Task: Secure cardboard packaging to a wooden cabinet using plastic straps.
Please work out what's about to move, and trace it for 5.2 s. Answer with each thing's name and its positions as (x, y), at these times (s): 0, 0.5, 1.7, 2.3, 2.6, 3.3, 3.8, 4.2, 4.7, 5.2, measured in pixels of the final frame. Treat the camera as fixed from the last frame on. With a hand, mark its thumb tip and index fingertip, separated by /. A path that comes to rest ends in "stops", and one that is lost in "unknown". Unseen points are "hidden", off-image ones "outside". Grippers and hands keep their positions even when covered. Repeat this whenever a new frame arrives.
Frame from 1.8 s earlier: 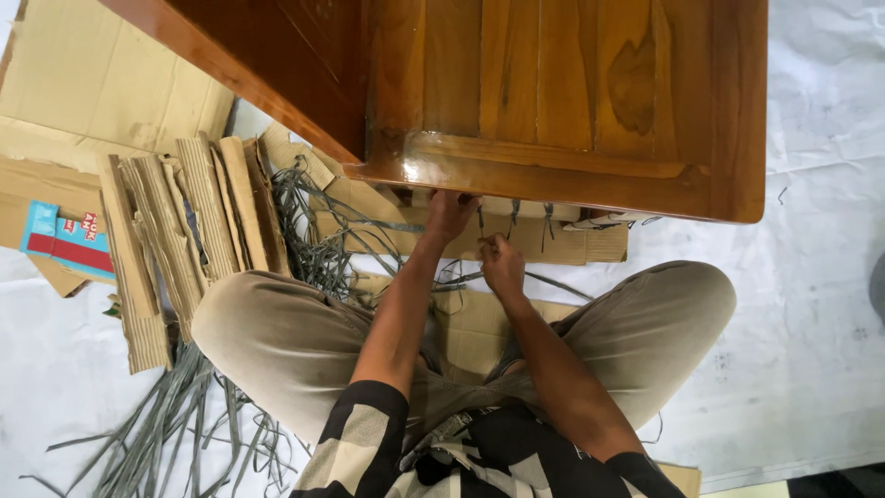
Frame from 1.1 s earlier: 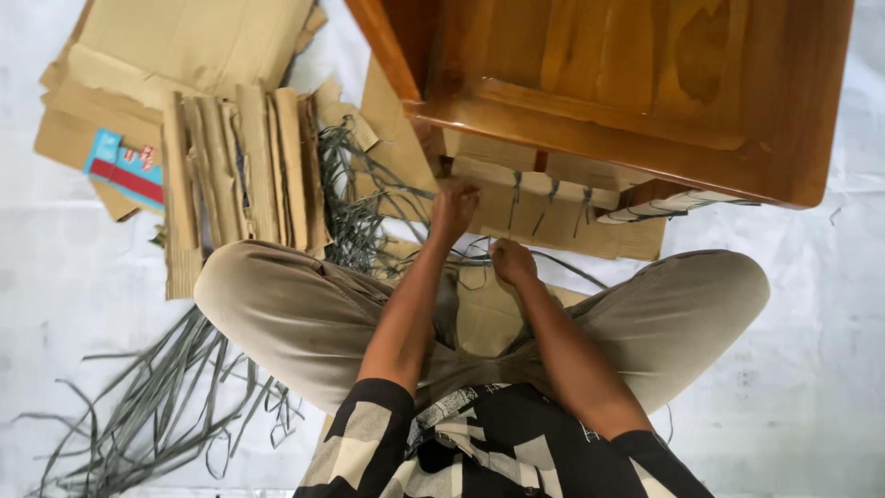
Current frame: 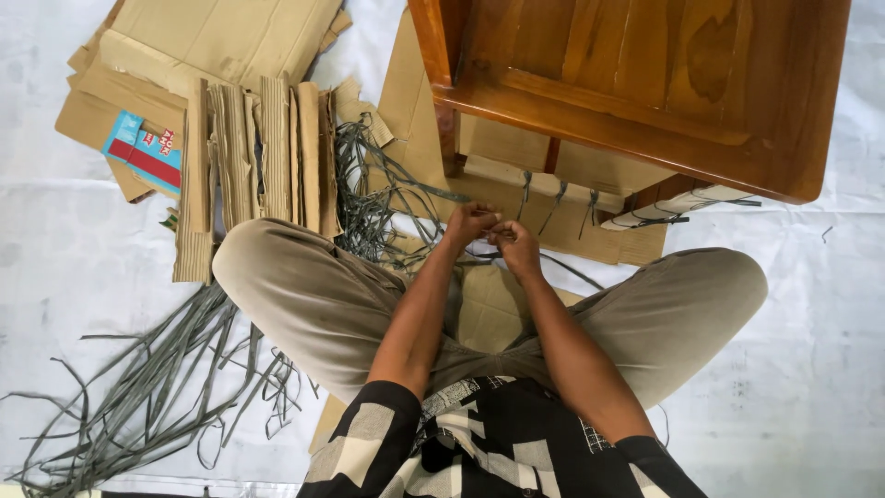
short dark gray plastic strap: (494, 228) (493, 220) (478, 225) (482, 229) (483, 227) (490, 190) (489, 191) (493, 192) (494, 190) (484, 210)
left hand: (498, 219)/(493, 210) (492, 205)/(489, 191) (481, 208)/(472, 210) (496, 192)/(487, 195) (496, 193)/(486, 196) (484, 190)/(486, 185) (485, 191)/(487, 188) (487, 189)/(487, 186) (486, 190)/(485, 187) (490, 195)/(476, 196)
right hand: (491, 237)/(491, 228) (497, 229)/(497, 233) (483, 222)/(487, 220) (487, 220)/(491, 220) (485, 216)/(486, 216) (495, 189)/(496, 201) (498, 163)/(498, 174) (511, 162)/(504, 174) (524, 176)/(513, 184) (475, 230)/(497, 213)

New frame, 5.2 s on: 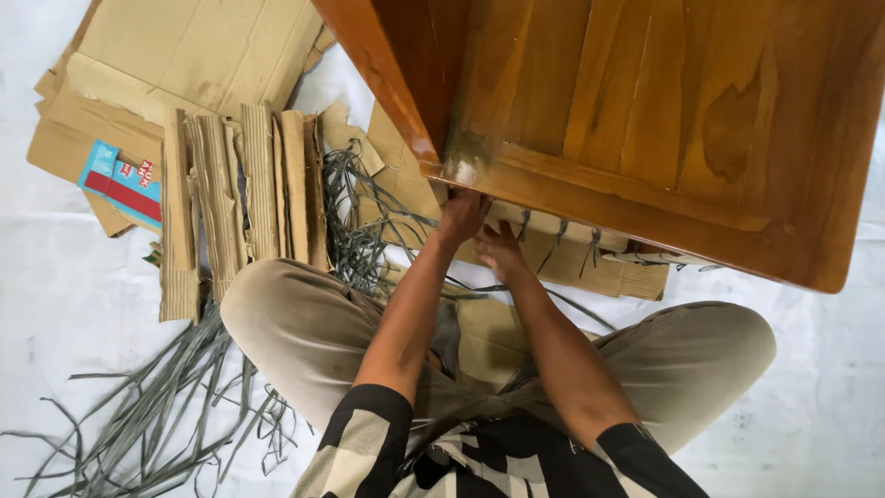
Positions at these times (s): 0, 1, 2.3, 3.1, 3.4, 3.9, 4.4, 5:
short dark gray plastic strap: (484, 217) (487, 221) (491, 223) (498, 202) (497, 200) (493, 200) (495, 204) (486, 209)
left hand: (491, 201)/(476, 203) (496, 201)/(479, 199) (490, 205)/(495, 197) (490, 204)/(493, 196) stops
right hand: (475, 239)/(497, 219) (495, 228)/(487, 226) (494, 241)/(493, 240) (504, 199)/(510, 199) (503, 199)/(513, 199) (499, 205)/(501, 201) (492, 205)/(494, 203) (494, 207)/(494, 209)

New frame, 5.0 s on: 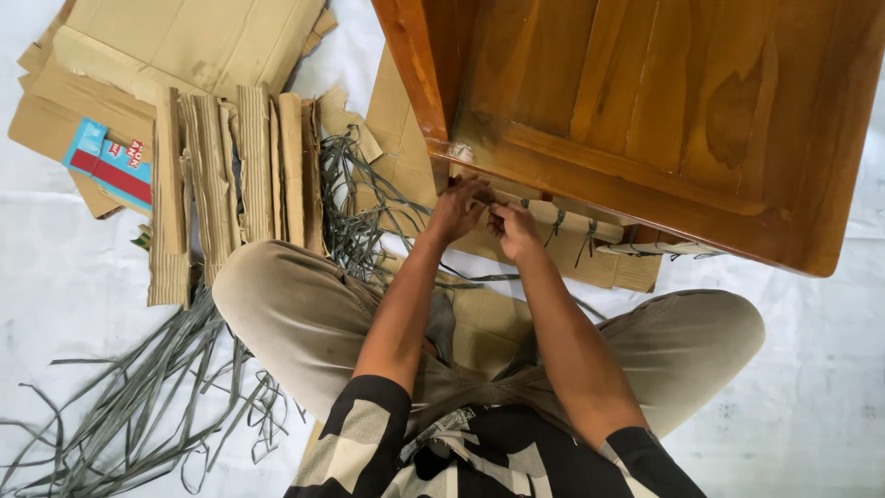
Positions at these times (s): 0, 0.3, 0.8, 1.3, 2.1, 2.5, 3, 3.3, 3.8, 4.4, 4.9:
left hand: (484, 202)/(490, 186) (466, 193)/(467, 188) (491, 196)/(484, 197) (488, 188)/(490, 182) (482, 184)/(480, 179) (485, 199)/(482, 192) (478, 197)/(482, 183) (481, 197)/(487, 191) stops

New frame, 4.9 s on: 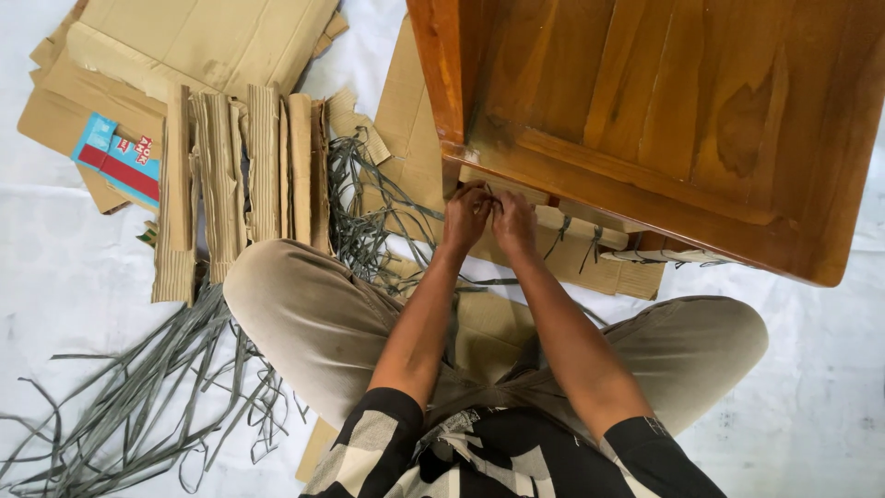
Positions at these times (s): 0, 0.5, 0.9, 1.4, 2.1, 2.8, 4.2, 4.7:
left hand: (490, 201)/(491, 196) (488, 198)/(493, 196) (487, 197)/(489, 193) (490, 201)/(491, 197) (487, 200)/(488, 196) (485, 198)/(484, 198) (438, 151)/(432, 144) (424, 139)/(436, 102)
right hand: (495, 205)/(497, 202) (494, 204)/(497, 201) (496, 203)/(496, 201) (497, 199)/(496, 196) (494, 203)/(495, 199) (493, 215)/(497, 214) (671, 242)/(715, 241) (628, 233)/(695, 220)

